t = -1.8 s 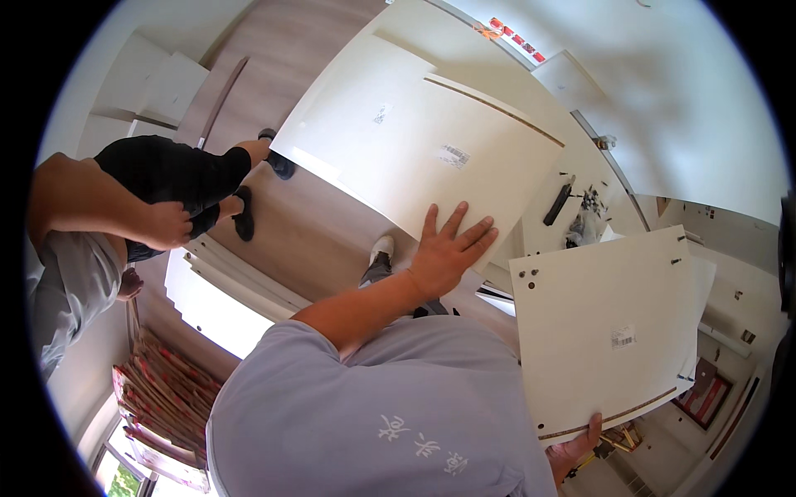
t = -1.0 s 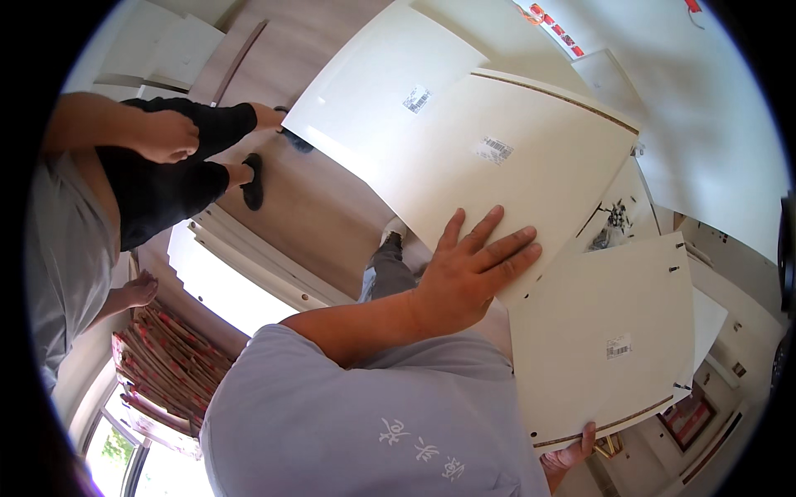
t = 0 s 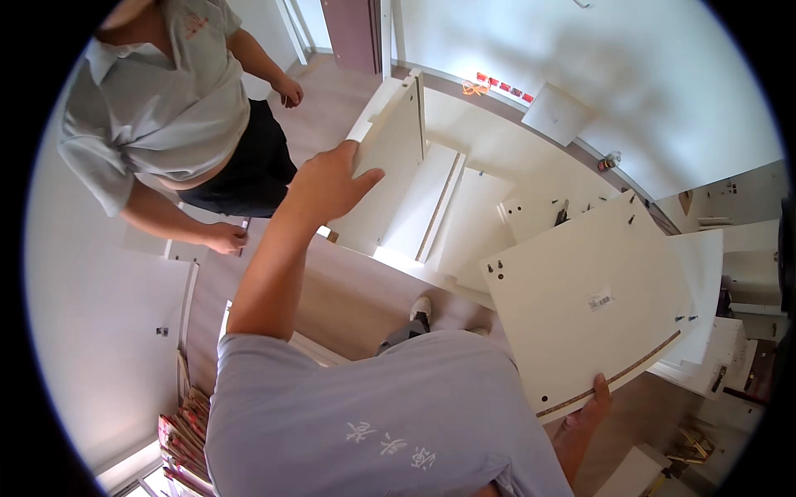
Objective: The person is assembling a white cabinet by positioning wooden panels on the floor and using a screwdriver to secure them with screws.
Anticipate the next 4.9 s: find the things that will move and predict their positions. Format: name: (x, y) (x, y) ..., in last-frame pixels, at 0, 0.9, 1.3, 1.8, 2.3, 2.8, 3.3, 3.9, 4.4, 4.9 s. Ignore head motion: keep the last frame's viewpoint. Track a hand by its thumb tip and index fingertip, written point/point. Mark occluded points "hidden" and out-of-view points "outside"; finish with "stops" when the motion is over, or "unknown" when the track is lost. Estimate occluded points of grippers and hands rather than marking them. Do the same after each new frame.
white grooved panel with protruding screws: (590, 299) (607, 325) (606, 327) (600, 326) (597, 326) (603, 328) stops
white grooved panel with notched corner: (379, 155) (456, 209) (462, 216) (460, 215) (459, 216) (453, 207) (440, 201) (426, 194) stops
left hand: (373, 177)/(355, 159) (510, 247)/(524, 201) (518, 256)/(533, 219) (511, 261)/(530, 220) (511, 260)/(527, 223) (504, 246)/(516, 216) unknown
right hand: (601, 378)/(595, 360) (614, 394)/(608, 377) (614, 398)/(613, 380) (611, 391)/(604, 375) (608, 390)/(603, 374) (612, 396)/(610, 380) stops

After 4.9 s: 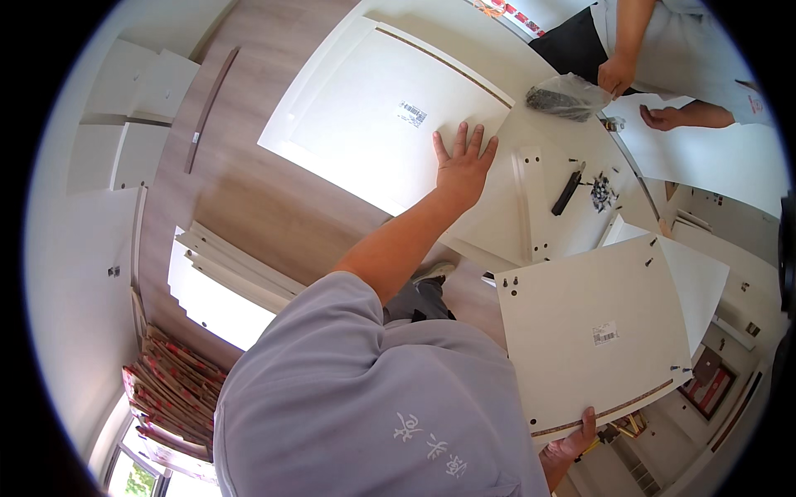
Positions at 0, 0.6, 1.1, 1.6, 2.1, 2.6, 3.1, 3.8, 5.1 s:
white grooved panel with protruding screws: (595, 332) (595, 331) (594, 330) (592, 328) (590, 326) (595, 326) (603, 333) (557, 254) hidden
white grooved panel with notched corner: (409, 118) (405, 114) (399, 111) (410, 116) (425, 126) (438, 139) (391, 123) (346, 108) (458, 294)
right hand: (589, 411)/(588, 391) (590, 410)/(589, 390) (589, 409)/(589, 387) (589, 407)/(588, 386) (584, 402)/(585, 384) (576, 403)/(585, 385) (578, 409)/(594, 392) (554, 300)/(558, 282) (487, 305)/(493, 282)

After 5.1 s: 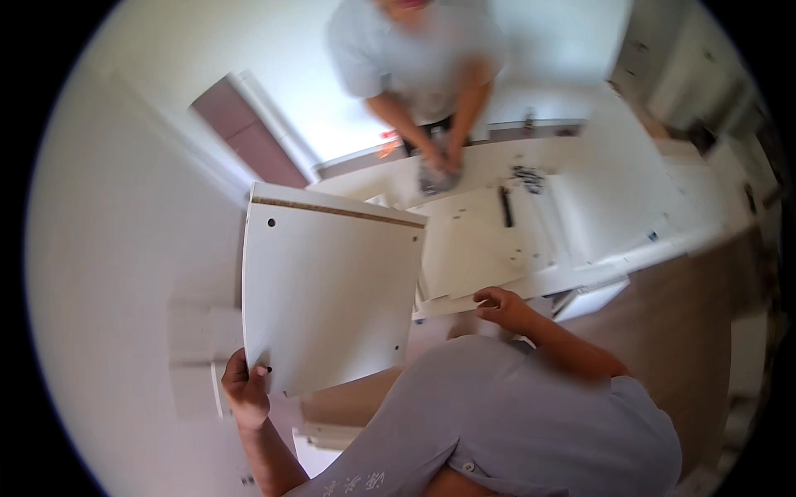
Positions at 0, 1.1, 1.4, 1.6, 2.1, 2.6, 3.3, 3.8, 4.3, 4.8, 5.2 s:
white grooved panel with notched corner: (331, 286) (744, 300) (744, 244) (734, 215) (698, 171) (696, 172) (683, 174) stops
left hand: (260, 367)/(259, 353) (686, 292)/(682, 283) (718, 265)/(714, 251) (686, 210)/(693, 185) (643, 194)/(650, 190) (644, 193)/(653, 191) (643, 191)/(651, 188) (621, 237)/(605, 203) (576, 252)/(564, 253) (551, 342)/(540, 339) (505, 350)/(496, 349)
right hand: (477, 314)/(476, 299) (669, 362)/(688, 336) (708, 297)/(717, 283) (711, 249)/(713, 243) (685, 199)/(687, 197) (681, 203)/(681, 200) (657, 238)/(658, 236) (623, 369)/(621, 371) (638, 351)/(635, 349) (625, 360)/(621, 360) (626, 330)/(622, 326)

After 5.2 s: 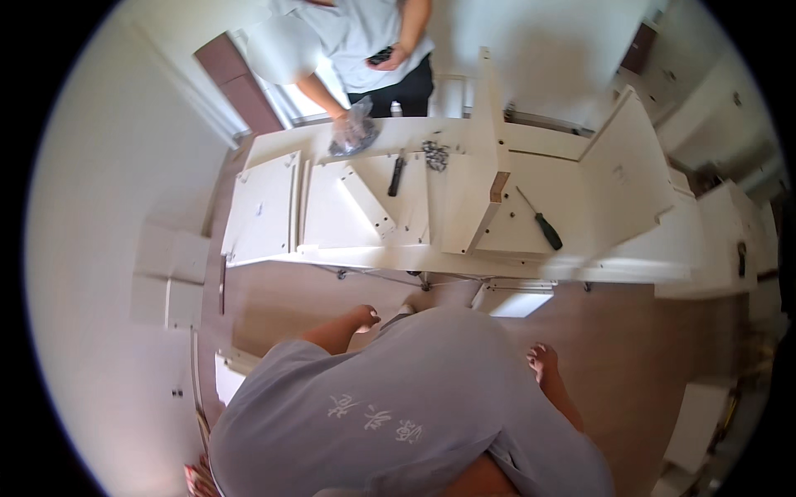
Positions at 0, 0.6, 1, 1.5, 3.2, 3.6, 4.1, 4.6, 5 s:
white grooved panel with notched corner: (622, 171) (622, 171) (622, 171) (622, 171) (622, 171) (622, 171) (622, 171) (617, 147) (604, 163)
green-handled screwdriver: (541, 220) (541, 220) (538, 218) (597, 346) (640, 272) (643, 265) (652, 243) (646, 239) (646, 238)
small round cam lock: (506, 196) (506, 196) (506, 196) hidden hidden hidden (632, 242) (625, 229) (624, 227)
left hand: (380, 320)/(375, 317) (426, 288)/(431, 284) (493, 283)/(500, 273) (505, 208)/(489, 193) (577, 279)/(576, 281) (604, 280)/(602, 279) (596, 261)/(578, 263) (624, 191)/(615, 188) (614, 221)/(606, 209)
right hand: (533, 348)/(532, 342) (536, 312)/(545, 305) (538, 245)/(549, 231) (589, 365)/(595, 354) (635, 289)/(626, 276) (637, 278)/(631, 265) (644, 259)/(643, 246) (640, 253)/(639, 241) (640, 252)/(638, 241)

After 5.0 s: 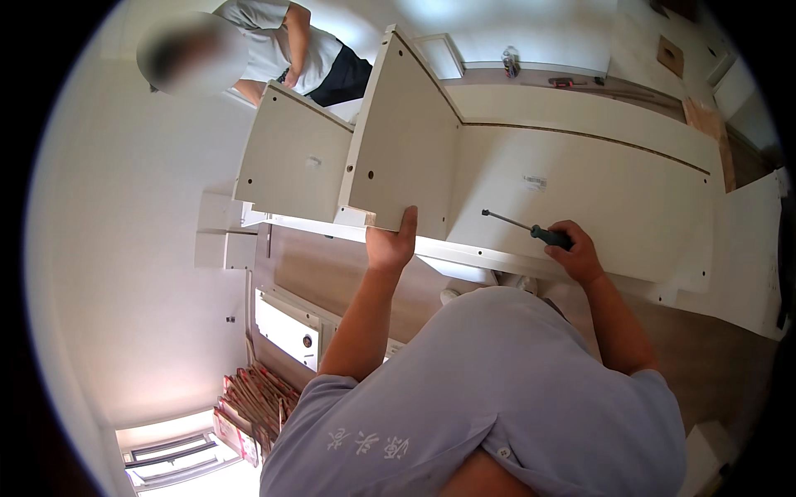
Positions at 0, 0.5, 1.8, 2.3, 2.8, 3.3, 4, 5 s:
green-handled screwdriver: (536, 231) (493, 225) (488, 231) (516, 267) (511, 270) (519, 266) (524, 261) (502, 131)
small round cam lock: (485, 212) (444, 220) hidden hidden hidden hidden hidden hidden
left hand: (412, 209)/(405, 194) (413, 210)/(405, 199) (420, 211)/(413, 204) (438, 278)/(440, 272) (457, 266)/(460, 263) (467, 270)/(469, 261) (467, 259)/(465, 232) (425, 228)/(420, 218)
right hand: (548, 249)/(552, 232) (511, 237)/(510, 222) (503, 248)/(508, 238) (524, 288)/(529, 276) (528, 288)/(527, 274) (539, 278)/(531, 265) (540, 279)/(535, 260) (518, 138)/(509, 126)

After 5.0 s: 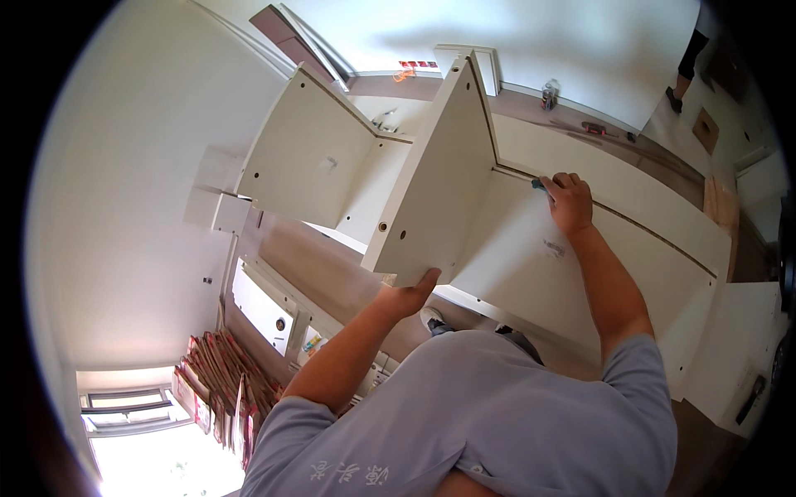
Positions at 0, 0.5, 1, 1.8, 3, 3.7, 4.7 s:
white grooved panel with notched corner: (440, 174) (452, 175) (455, 174) (438, 190) stops
green-handled screwdriver: (536, 183) (536, 181) (543, 177) (533, 243) hidden hidden hidden
left hand: (436, 272)/(432, 258) (442, 271)/(440, 265) (447, 268)/(447, 251) (409, 330)/(411, 319) (323, 374)/(327, 374) (275, 250)/(281, 251) (271, 194)/(276, 196)
right hand: (550, 195)/(545, 181) (540, 186)/(549, 180) (542, 174)/(556, 178) (538, 272)/(553, 247) (464, 331)/(474, 325) (358, 249)/(364, 245) (315, 309)/(322, 314)

